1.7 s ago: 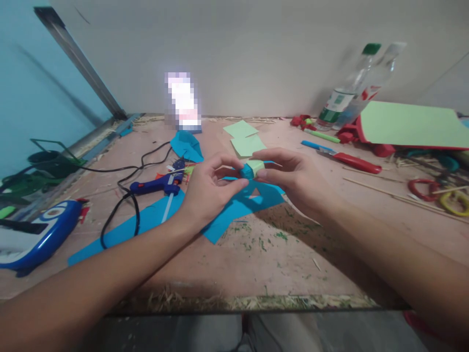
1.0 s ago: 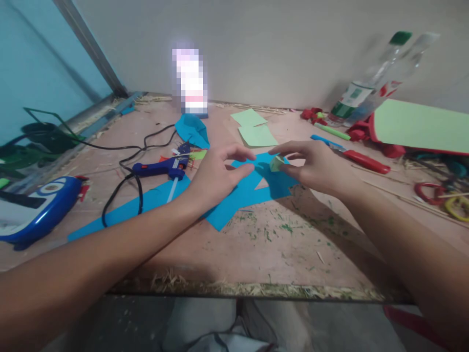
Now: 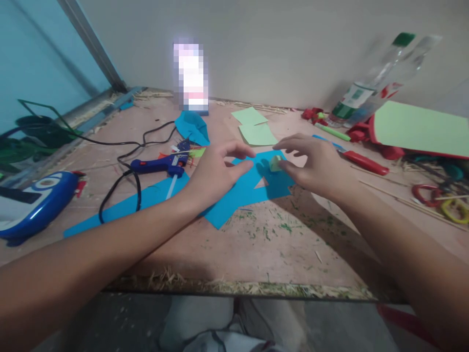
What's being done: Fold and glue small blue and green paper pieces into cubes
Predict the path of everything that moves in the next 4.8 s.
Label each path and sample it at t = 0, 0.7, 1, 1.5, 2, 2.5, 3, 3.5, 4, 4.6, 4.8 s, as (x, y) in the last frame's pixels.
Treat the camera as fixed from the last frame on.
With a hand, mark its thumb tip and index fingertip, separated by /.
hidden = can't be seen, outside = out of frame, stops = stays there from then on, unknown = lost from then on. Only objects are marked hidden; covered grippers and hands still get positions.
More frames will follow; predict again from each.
small green and blue paper cube figure: (276, 164) (260, 169) (257, 172) (254, 176) (252, 177) (238, 182) (243, 179) (246, 176) (247, 178) (251, 183) (252, 181)
left hand: (251, 163)/(256, 159) (258, 184)/(265, 155) (257, 188)/(264, 155) (252, 187)/(265, 153) (258, 198)/(268, 139) (234, 200)/(254, 152) (237, 182)/(242, 165) (249, 177)/(246, 169) (250, 179)/(247, 170) (256, 185)/(256, 181) (257, 180)/(257, 177)
right hand: (283, 161)/(272, 154) (265, 169)/(256, 159) (263, 172)/(252, 164) (258, 179)/(246, 172) (264, 170)/(252, 164) (264, 177)/(253, 177) (248, 186)/(246, 182) (250, 183)/(253, 180) (250, 184)/(252, 182) (256, 184)/(255, 187) (257, 183)/(258, 187)

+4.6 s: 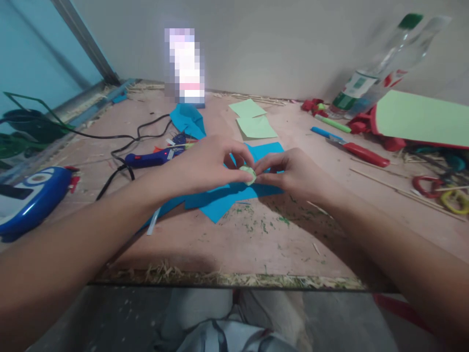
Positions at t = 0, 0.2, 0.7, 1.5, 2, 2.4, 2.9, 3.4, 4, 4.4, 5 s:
small green and blue paper cube figure: (248, 176) (250, 174) (250, 175) (249, 174) (249, 175) (235, 179) (224, 185) (239, 173) (243, 171) (244, 165) (247, 167)
left hand: (254, 178)/(254, 174) (254, 173)/(255, 170) (254, 176)/(256, 172) (252, 171)/(256, 170) (254, 164)/(259, 148) (243, 154)/(250, 145) (212, 194)/(209, 181) (236, 179)/(233, 172) (242, 177)/(239, 176) (247, 169)/(244, 166) (252, 170)/(256, 162)
right hand: (254, 177)/(253, 180) (255, 176)/(256, 180) (254, 176)/(255, 182) (255, 176)/(254, 182) (269, 163)/(257, 164) (262, 177)/(243, 179) (240, 189)/(233, 181) (247, 174)/(249, 173) (247, 175)/(249, 174) (253, 175)/(250, 170) (254, 178)/(249, 170)

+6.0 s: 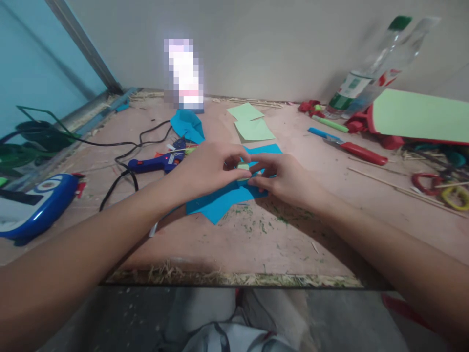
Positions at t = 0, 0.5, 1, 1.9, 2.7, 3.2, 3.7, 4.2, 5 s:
small green and blue paper cube figure: (244, 171) (244, 174) (244, 175) (245, 173) (244, 176) (241, 173) (241, 173) (229, 177) (241, 163)
left hand: (247, 172)/(250, 167) (245, 178)/(250, 169) (246, 179)/(250, 171) (248, 180)/(254, 157) (247, 141)/(243, 144) (245, 138)/(242, 146) (231, 164)/(232, 158) (227, 182)/(224, 172) (243, 170)/(243, 158)
right hand: (249, 181)/(237, 164) (253, 180)/(238, 169) (249, 184)/(241, 150) (265, 169)/(249, 173) (261, 172)/(245, 176) (264, 170)/(248, 175) (250, 180)/(240, 180) (239, 185)/(236, 179) (246, 172)/(244, 165)

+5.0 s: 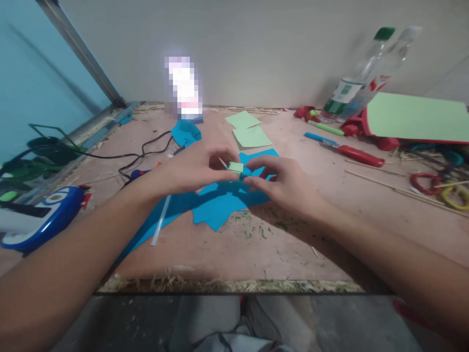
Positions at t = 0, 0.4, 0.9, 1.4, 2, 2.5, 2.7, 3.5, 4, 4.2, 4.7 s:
small green and blue paper cube figure: (238, 170) (239, 169) (238, 169) (235, 178) (233, 180) (241, 167) (250, 180) (254, 171) (259, 173) (258, 174) (263, 189)
blue marker pen: (320, 140) (320, 140) (320, 140) (320, 140) (320, 140) (320, 140) (320, 140) (315, 132) (312, 127) (316, 100) (329, 128)
left hand: (241, 177)/(241, 165) (242, 176)/(243, 165) (241, 172)/(246, 162) (242, 190)/(254, 157) (228, 193)/(248, 160) (250, 173)/(239, 174) (257, 171)/(247, 178) (258, 182)/(261, 167) (266, 185)/(265, 169) (264, 187)/(262, 171) (274, 206)/(262, 182)
right hand: (243, 178)/(242, 172) (243, 178)/(243, 172) (243, 183)/(241, 172) (257, 179)/(240, 175) (253, 185)/(232, 178) (248, 180)/(239, 162) (246, 187)/(233, 163) (288, 123)/(285, 123) (304, 125)/(307, 121) (298, 117)/(300, 112) (314, 118)/(311, 132)

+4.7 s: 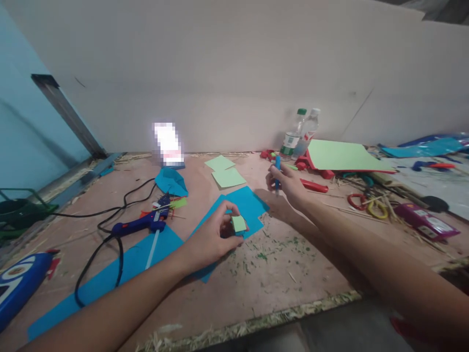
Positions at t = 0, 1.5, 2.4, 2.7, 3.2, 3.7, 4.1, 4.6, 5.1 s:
small green and blue paper cube figure: (239, 225) (230, 217) stops
blue marker pen: (278, 172) (263, 214) stops
left hand: (249, 239)/(237, 219) (240, 226)/(231, 209) stops
right hand: (268, 165)/(269, 173) (241, 212)/(241, 214) (239, 215)/(237, 215) (240, 215)/(238, 214) (239, 214)/(238, 215) (239, 214)/(238, 216) (240, 213)/(239, 214) stops

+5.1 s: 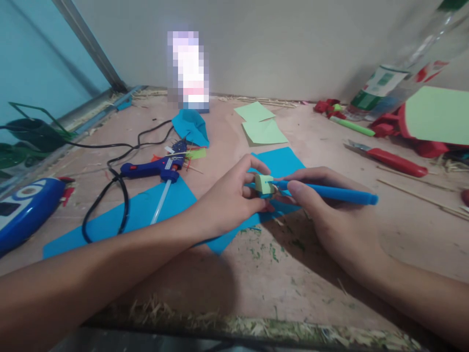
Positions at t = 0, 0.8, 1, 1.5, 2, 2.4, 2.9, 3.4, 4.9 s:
blue marker pen: (326, 193) (326, 195) (323, 195) (337, 194) (354, 166) (341, 169) (320, 159) (321, 148) hidden
left hand: (272, 203)/(269, 177) (272, 203)/(267, 176) (273, 203)/(269, 176) (273, 203)/(268, 176) (286, 198)/(271, 176) (271, 201)/(267, 180) (275, 176)/(274, 159) (264, 166)/(259, 158) (82, 106)/(106, 113)
right hand: (287, 181)/(288, 186) (284, 185)/(282, 188) (284, 186)/(282, 188) (293, 180)/(292, 183) (330, 164)/(323, 157) (317, 166)/(313, 161) (271, 158)/(268, 137) (310, 118)/(287, 145) unknown

